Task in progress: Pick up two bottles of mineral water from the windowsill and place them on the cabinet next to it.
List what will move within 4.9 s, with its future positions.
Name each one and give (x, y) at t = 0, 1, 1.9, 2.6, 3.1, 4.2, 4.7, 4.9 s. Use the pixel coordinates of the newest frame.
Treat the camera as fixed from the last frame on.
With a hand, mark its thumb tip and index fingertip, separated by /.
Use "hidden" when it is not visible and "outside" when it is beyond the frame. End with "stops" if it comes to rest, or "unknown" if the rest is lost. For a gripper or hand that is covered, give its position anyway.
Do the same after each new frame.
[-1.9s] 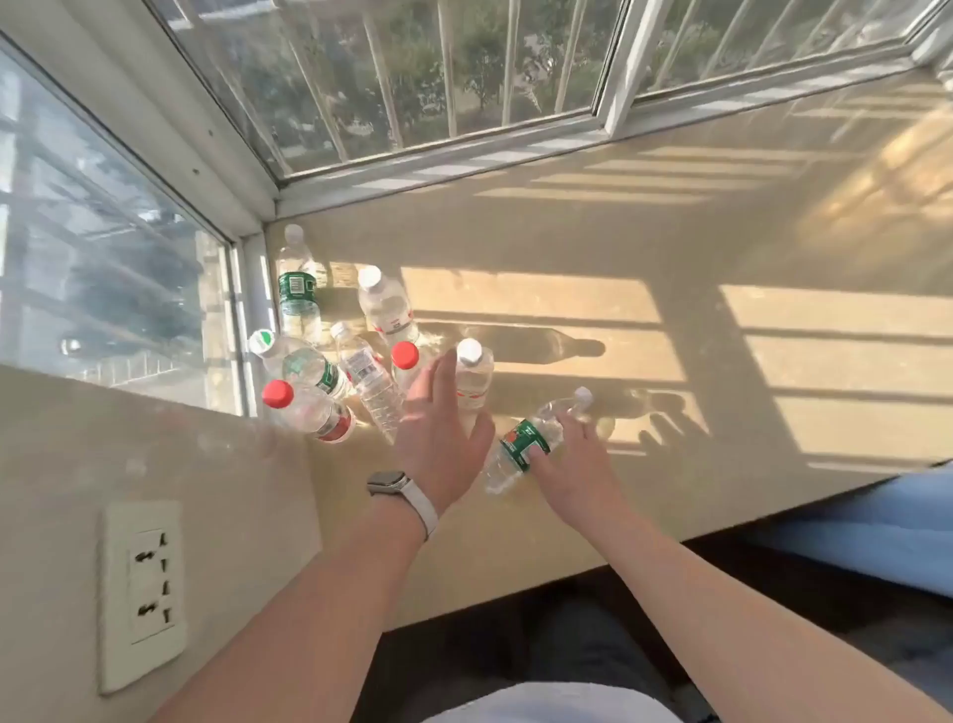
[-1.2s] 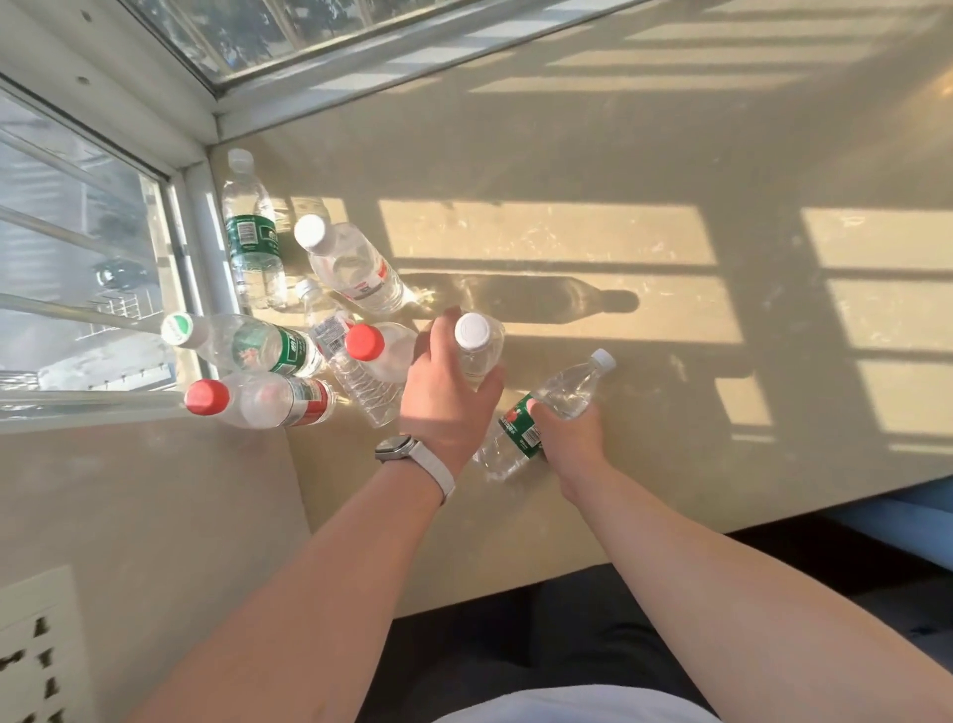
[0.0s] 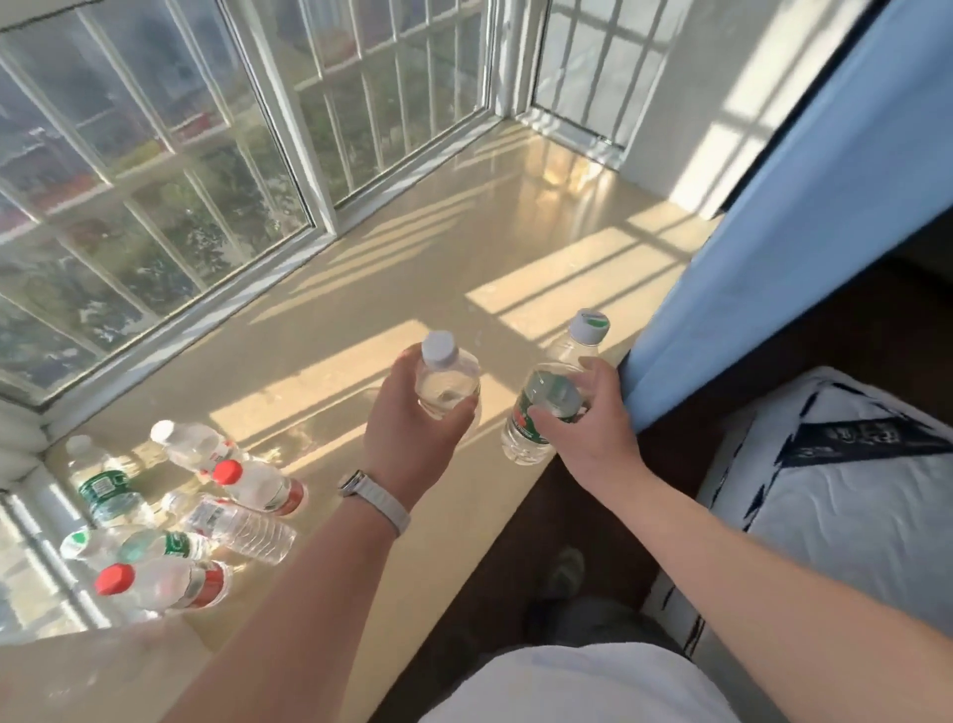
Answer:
clear water bottle with white cap and red-white label: (447, 382) outside outside outside outside outside outside outside
green-label water bottle with white cap: (551, 391) outside outside outside outside outside outside outside
left hand: (474, 396)/(434, 348) outside outside outside outside outside outside outside
right hand: (530, 411)/(572, 360) outside outside outside outside outside outside outside

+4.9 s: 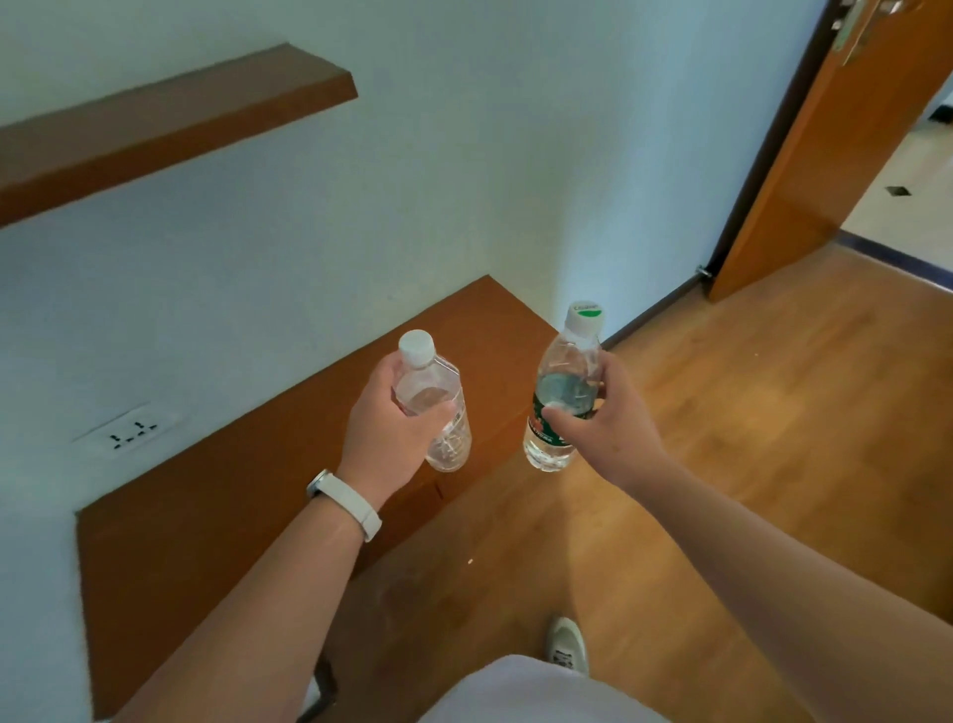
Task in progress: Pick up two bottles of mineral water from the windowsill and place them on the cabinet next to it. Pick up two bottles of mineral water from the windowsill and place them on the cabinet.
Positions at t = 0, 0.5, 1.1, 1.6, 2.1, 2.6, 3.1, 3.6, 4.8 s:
clear water bottle with white cap and red-white label: (432, 400) (469, 325) (466, 282) (465, 294) (471, 296) (471, 296) hidden hidden hidden
green-label water bottle with white cap: (564, 391) (575, 325) (535, 285) (526, 305) (529, 299) (529, 299) (529, 299) hidden hidden
left hand: (454, 398)/(418, 351) (489, 318)/(457, 284) (476, 275)/(454, 252) (474, 296)/(456, 266) (489, 250)/(482, 228) (692, 291)/(701, 261) outside outside unknown
right hand: (544, 410)/(575, 354) (556, 338)/(586, 296) (514, 301)/(540, 267) (507, 319)/(532, 289) (553, 288)/(570, 266) (768, 301)/(784, 278) outside outside unknown

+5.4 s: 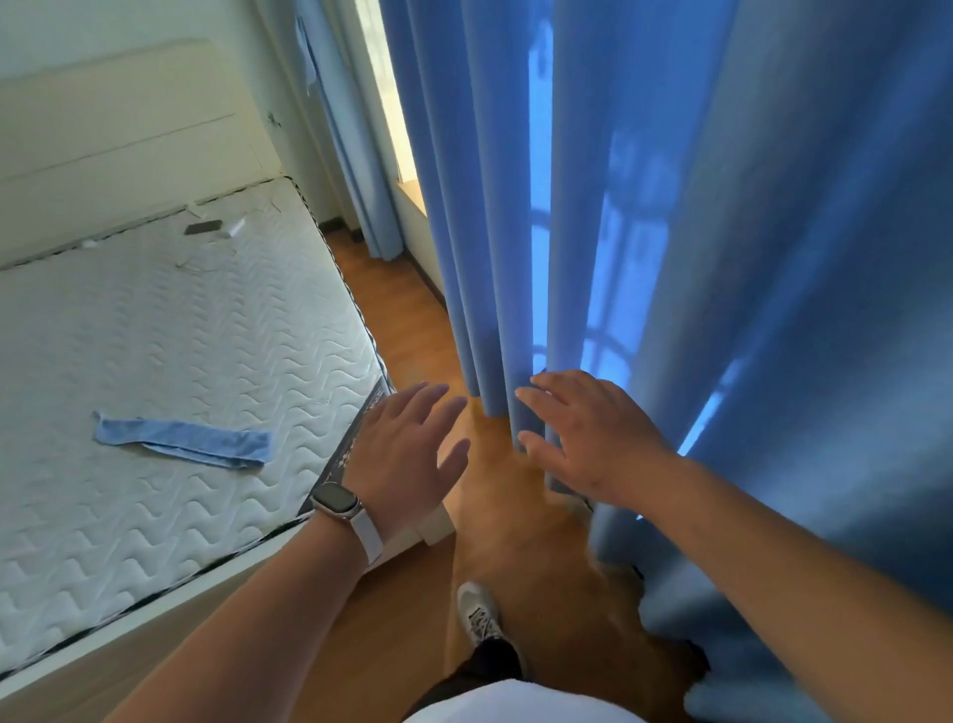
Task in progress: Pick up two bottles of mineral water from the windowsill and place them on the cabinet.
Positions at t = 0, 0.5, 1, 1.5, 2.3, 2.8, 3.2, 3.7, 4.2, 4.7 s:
left hand: (458, 445)/(456, 406) (410, 313)/(407, 291) (392, 254)/(383, 234) (376, 197)/(366, 193) (329, 151)/(325, 146) (320, 138)/(316, 131) (342, 111)/(341, 105) (388, 88)/(390, 81) (413, 89)/(421, 82) (434, 96)/(442, 90)
right hand: (523, 431)/(522, 391) (452, 300)/(457, 279) (423, 229)/(422, 214) (403, 181)/(400, 171) (350, 130)/(356, 134) (343, 127)/(349, 129) (362, 106)/(369, 108) (405, 85)/(415, 87) (422, 87)/(435, 85) (441, 93)/(456, 94)

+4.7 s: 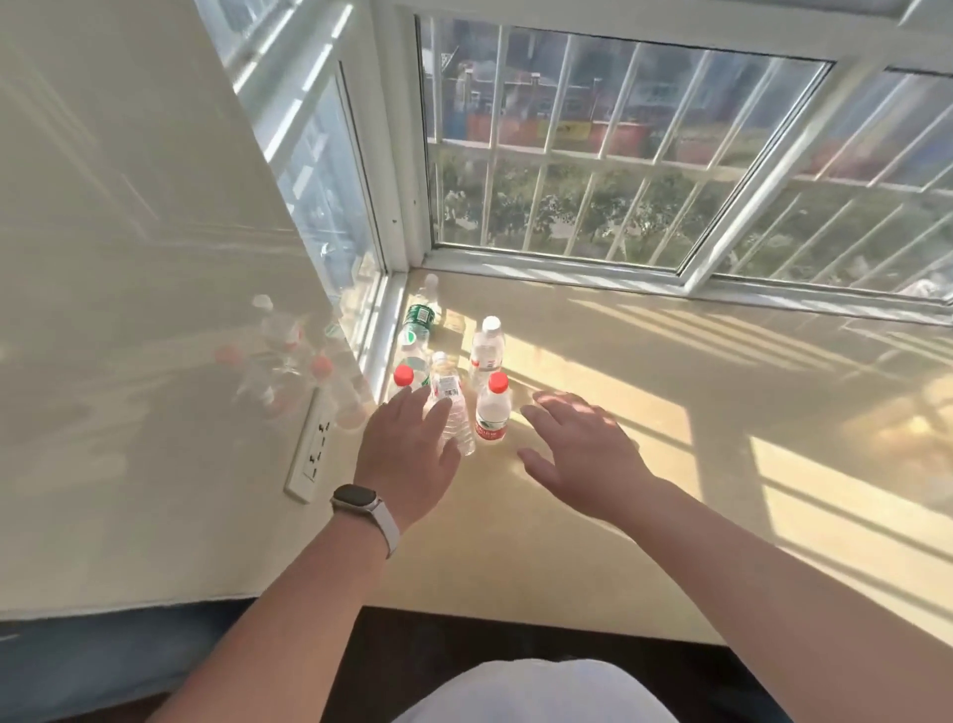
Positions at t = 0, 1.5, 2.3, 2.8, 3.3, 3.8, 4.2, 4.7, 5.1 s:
red-capped water bottle with red label: (402, 385) (419, 414) (522, 445) (616, 516) outside outside outside outside outside
red-capped water bottle with red label: (493, 408) (504, 414) (621, 462) (743, 599) outside outside outside outside outside
left hand: (444, 445)/(438, 409) (440, 402)/(416, 387) (562, 471)/(549, 426) (642, 561)/(654, 509) outside outside outside outside outside
right hand: (522, 451)/(525, 409) (497, 419)/(501, 387) (610, 470)/(637, 430) (738, 606)/(790, 590) outside outside outside outside outside

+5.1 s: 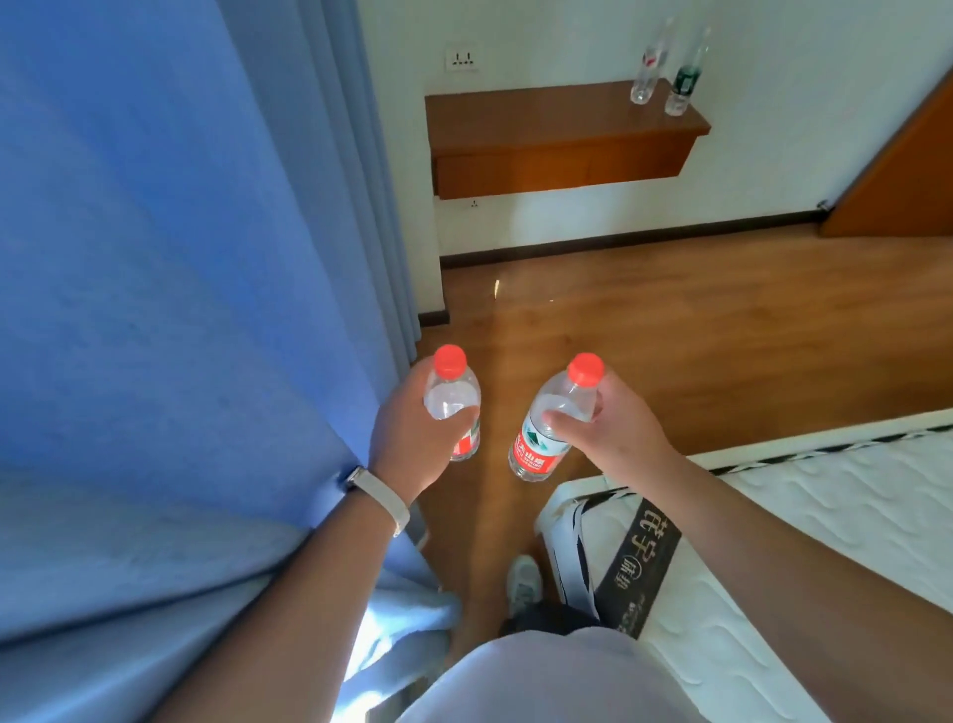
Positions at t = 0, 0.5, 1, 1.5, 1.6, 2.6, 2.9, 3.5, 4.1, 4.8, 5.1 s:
red-capped water bottle with red label: (453, 402) (483, 267) (505, 182) (502, 117) (502, 102) (613, 46) (628, 38) (628, 36) (627, 48) stops
red-capped water bottle with red label: (555, 419) (564, 278) (587, 193) (567, 127) (567, 112) (664, 63) (681, 57) (673, 46) (660, 63) (666, 56) (666, 56)
left hand: (478, 401)/(462, 369) (502, 264)/(491, 231) (520, 175)/(502, 152) (511, 109)/(503, 92) (512, 95)/(505, 80) (622, 42)/(616, 27) (638, 33)/(633, 18) (636, 35)/(637, 17) (634, 47)/(632, 36) (690, 22)/(699, 13) (741, 51)/(758, 44)
right hand: (544, 416)/(560, 389) (561, 268)/(570, 250) (581, 180)/(591, 165) (558, 112)/(576, 102) (559, 93)/(577, 93) (659, 50)/(674, 42) (675, 44)/(693, 36) (667, 37)/(682, 21) (652, 50)/(667, 48) (717, 28)/(731, 33) (761, 52)/(782, 62)

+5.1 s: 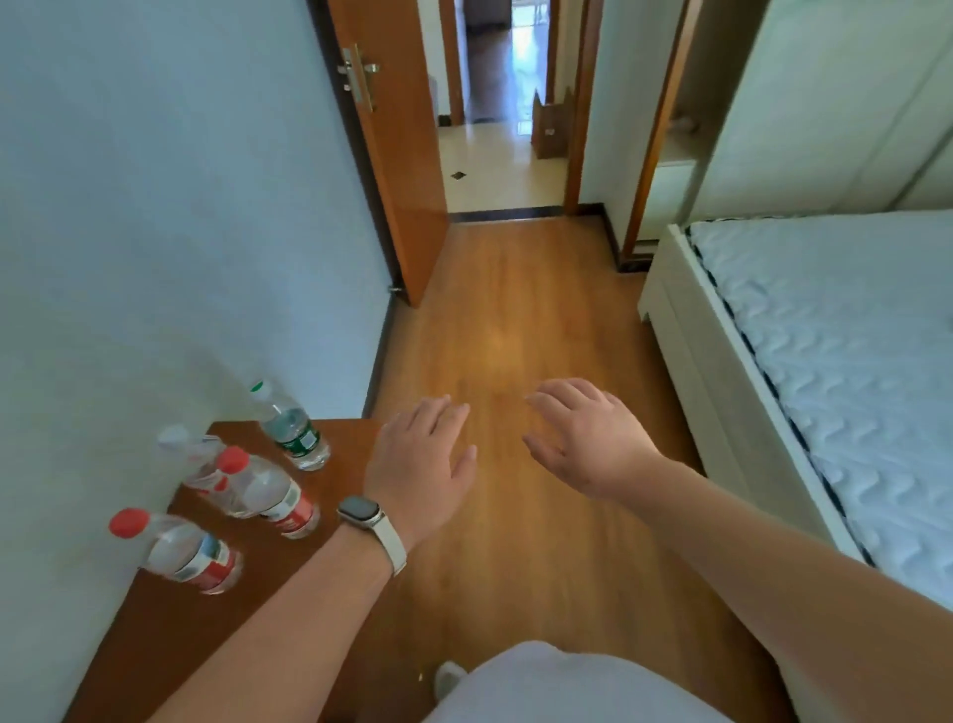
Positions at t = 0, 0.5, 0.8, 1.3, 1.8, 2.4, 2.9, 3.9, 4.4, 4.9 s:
left hand: (472, 445)/(463, 406) (803, 499)/(804, 462) (943, 528)/outside outside outside unknown
right hand: (525, 434)/(528, 397) (875, 518)/(872, 490) outside outside outside unknown

